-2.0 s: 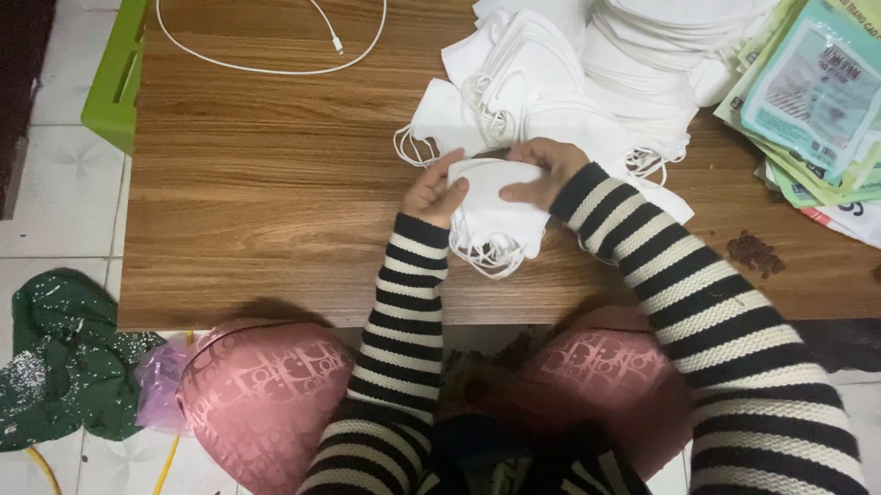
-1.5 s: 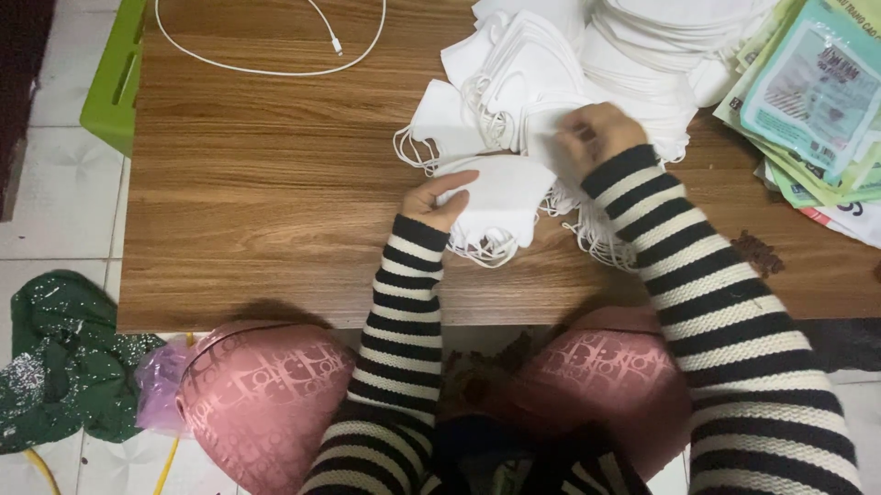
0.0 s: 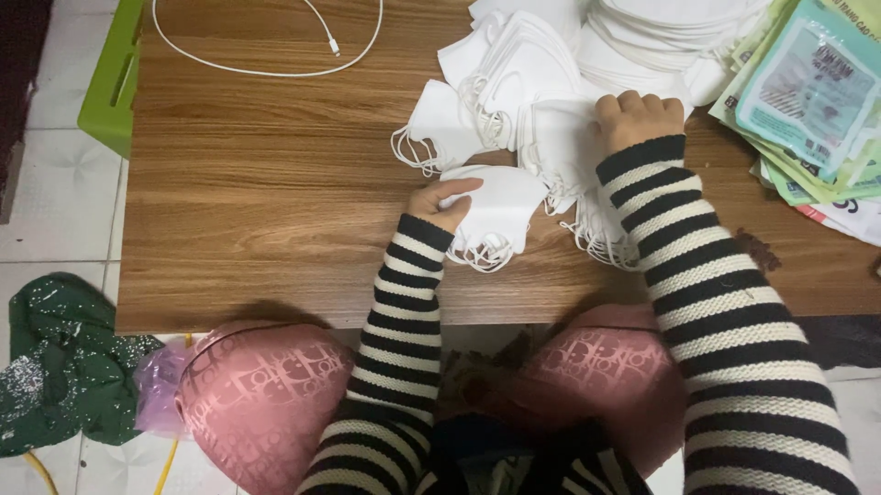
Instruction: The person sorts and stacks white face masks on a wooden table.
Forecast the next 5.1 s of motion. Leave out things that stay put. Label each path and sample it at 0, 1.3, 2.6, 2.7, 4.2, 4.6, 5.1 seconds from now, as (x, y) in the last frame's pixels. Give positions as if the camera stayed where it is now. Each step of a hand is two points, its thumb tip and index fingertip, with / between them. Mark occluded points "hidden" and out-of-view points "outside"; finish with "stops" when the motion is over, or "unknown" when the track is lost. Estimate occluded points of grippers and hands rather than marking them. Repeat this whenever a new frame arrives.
white folded face mask: hidden hidden (560, 131) (543, 158) hidden hidden hidden
left hand: (465, 203)/(476, 186) (471, 185)/(474, 185) (462, 182)/(465, 176) (461, 180)/(467, 166) (463, 175)/(469, 169) (467, 178)/(473, 171) (470, 179)/(472, 171)
right hand: (597, 119)/(610, 113) (554, 139)/(566, 114) (599, 98)/(609, 95) (570, 125)/(577, 121) (539, 132)/(546, 127) (572, 151)/(579, 110) (591, 137)/(582, 117)

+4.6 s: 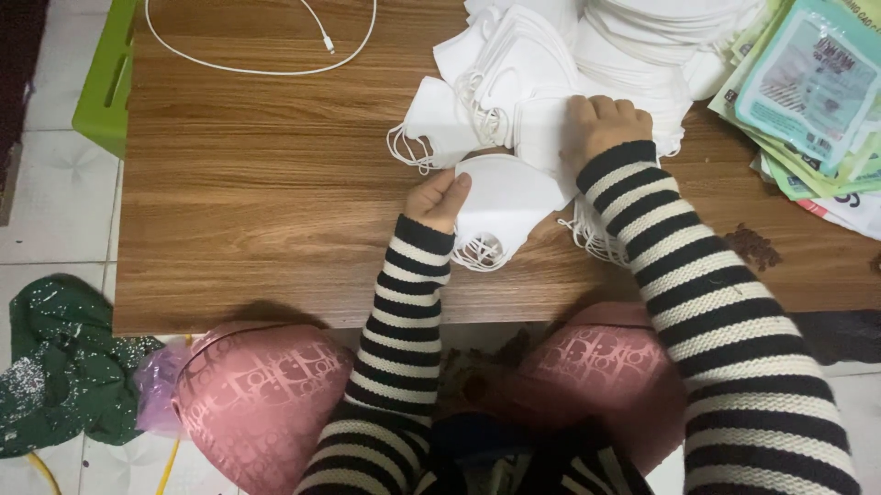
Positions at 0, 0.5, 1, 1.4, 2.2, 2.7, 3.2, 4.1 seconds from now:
small stack of white face masks: (504, 203) (505, 204) (501, 203) (492, 199) (489, 197) (481, 206) (506, 210) (480, 187)
white folded face mask: hidden hidden hidden (564, 137) (568, 134) (522, 203) (516, 210) hidden
left hand: (467, 177)/(473, 170) (469, 178)/(472, 170) (464, 176)/(470, 169) (453, 178)/(458, 170) (446, 168)/(449, 159) (457, 170)/(461, 161) (480, 183)/(478, 172) (430, 168)/(435, 157)
right hand: (572, 150)/(579, 108) (591, 135)/(581, 114) (593, 126)/(583, 118) (597, 122)/(588, 102) (589, 114)/(600, 98) (516, 177)/(523, 174) (501, 189)/(510, 185) (580, 148)/(592, 115)

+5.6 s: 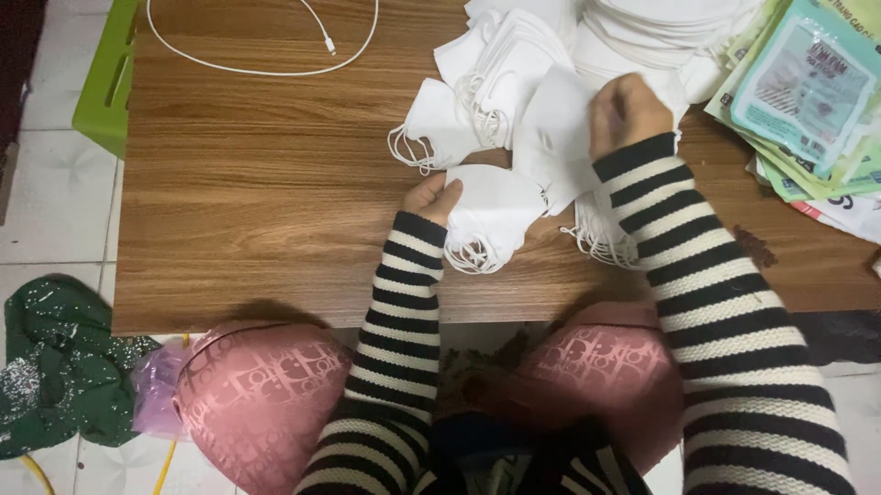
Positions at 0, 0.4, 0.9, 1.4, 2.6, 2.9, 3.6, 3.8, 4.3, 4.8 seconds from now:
white folded face mask: (560, 131) (531, 179) (502, 203) hidden hidden hidden hidden hidden hidden hidden
white folded face mask: hidden hidden hidden (550, 136) (553, 119) (509, 193) hidden hidden hidden hidden
right hand: (609, 106)/(603, 104) (540, 151)/(539, 131) (513, 176)/(511, 159) (569, 142)/(585, 119) (579, 121)/(584, 114) (530, 177)/(539, 182) (561, 137)/(575, 126) (574, 150)/(598, 115) (595, 139)/(598, 123) (569, 154)/(586, 127)

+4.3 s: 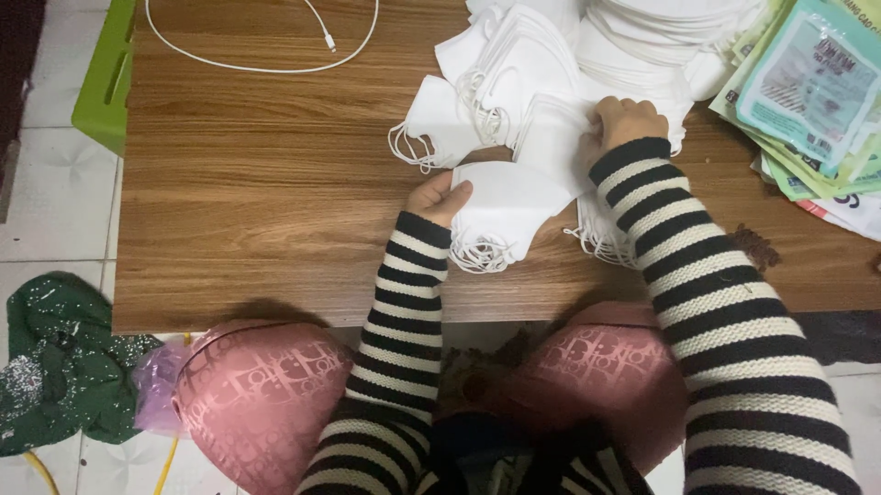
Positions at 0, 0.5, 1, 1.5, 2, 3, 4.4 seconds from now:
small stack of white face masks: (507, 208) (509, 206) (506, 207) (487, 216) (490, 200) (425, 175) (485, 205)
white folded face mask: (556, 138) (556, 138) (565, 133) (528, 192) (493, 195) hidden hidden
bundle of white face masks: hidden hidden hidden hidden hidden (504, 210) (572, 130)
left hand: (465, 184)/(470, 175) (468, 182)/(473, 175) (468, 188)/(472, 175) (464, 180)/(468, 171) (458, 175)/(454, 161) (413, 162)/(411, 144) (451, 177)/(457, 167)
right hand: (596, 139)/(599, 123) (570, 154)/(587, 126) (591, 119)/(597, 110) (534, 169)/(540, 158) (517, 144)/(515, 155) (511, 207)/(516, 170) (509, 175)/(516, 166)

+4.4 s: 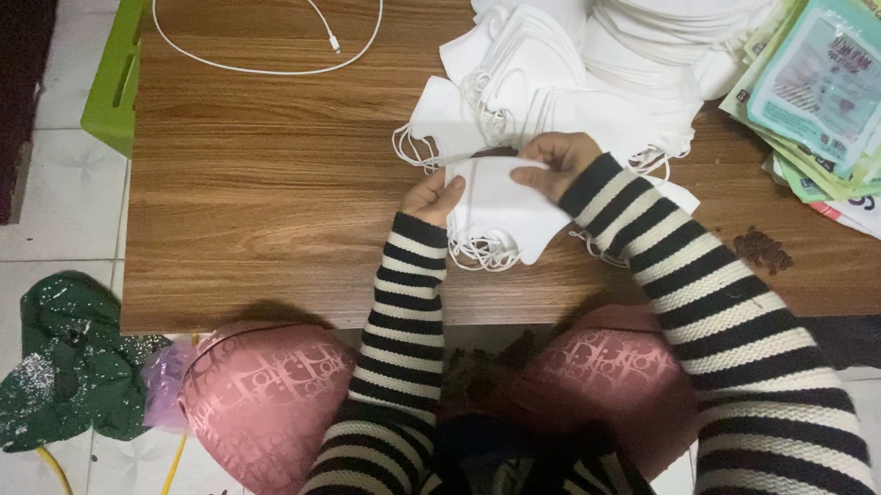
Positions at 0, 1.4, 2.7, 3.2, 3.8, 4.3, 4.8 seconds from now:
small stack of white face masks: (489, 206) (505, 210) stops
white folded face mask: hidden hidden hidden (568, 133) (568, 133) (573, 123) (512, 211)
left hand: (454, 179)/(460, 168) (471, 195)/(469, 173) (469, 183)/(471, 171) (470, 191)/(472, 172) (471, 195)/(463, 145) (472, 194)/(484, 183) (475, 183)/(476, 181)
right hand: (512, 176)/(520, 167) (612, 127)/(602, 97) (523, 159)/(529, 149) (589, 138)/(600, 96) (591, 130)/(597, 93) (609, 93)/(613, 89) (511, 183)/(517, 173)

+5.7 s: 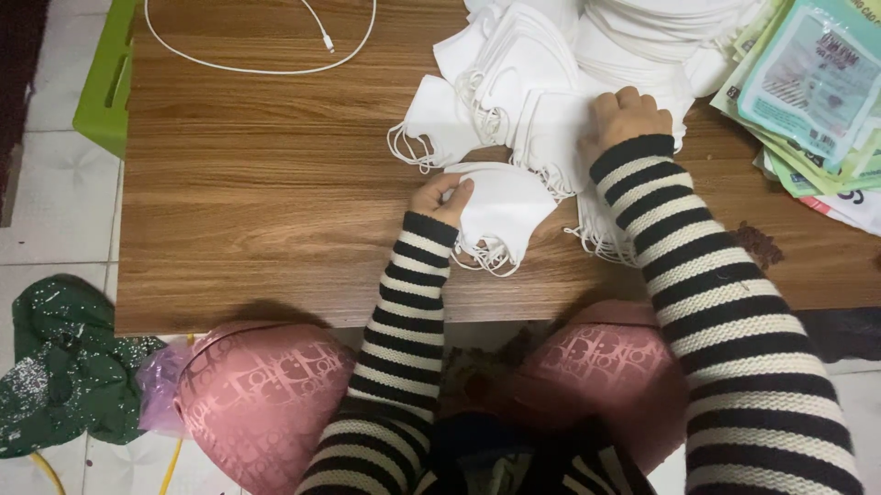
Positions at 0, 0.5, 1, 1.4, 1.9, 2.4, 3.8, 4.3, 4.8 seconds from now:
small stack of white face masks: (502, 210) (502, 210) (503, 211) (502, 211) (497, 209) (478, 212) (427, 169) (480, 200) (482, 197)
white folded face mask: (562, 135) (562, 135) (562, 135) (562, 135) (567, 122) (521, 184) hidden hidden hidden
bundle of white face masks: hidden hidden hidden hidden hidden hidden (494, 233) (559, 138) (552, 136)
left hand: (467, 187)/(469, 182) (468, 187)/(470, 182) (469, 187)/(471, 182) (468, 186)/(469, 183) (467, 179)/(466, 177) (458, 173)/(465, 167) (408, 169)/(411, 154) (437, 172)/(441, 163) (443, 176)/(443, 163)
right hand: (592, 135)/(605, 108) (592, 132)/(601, 119) (598, 135)/(603, 115) (601, 122)/(606, 110) (610, 94)/(615, 92) (535, 141)/(541, 134) (489, 226)/(499, 188) (594, 130)/(606, 84) (599, 99)/(601, 93)

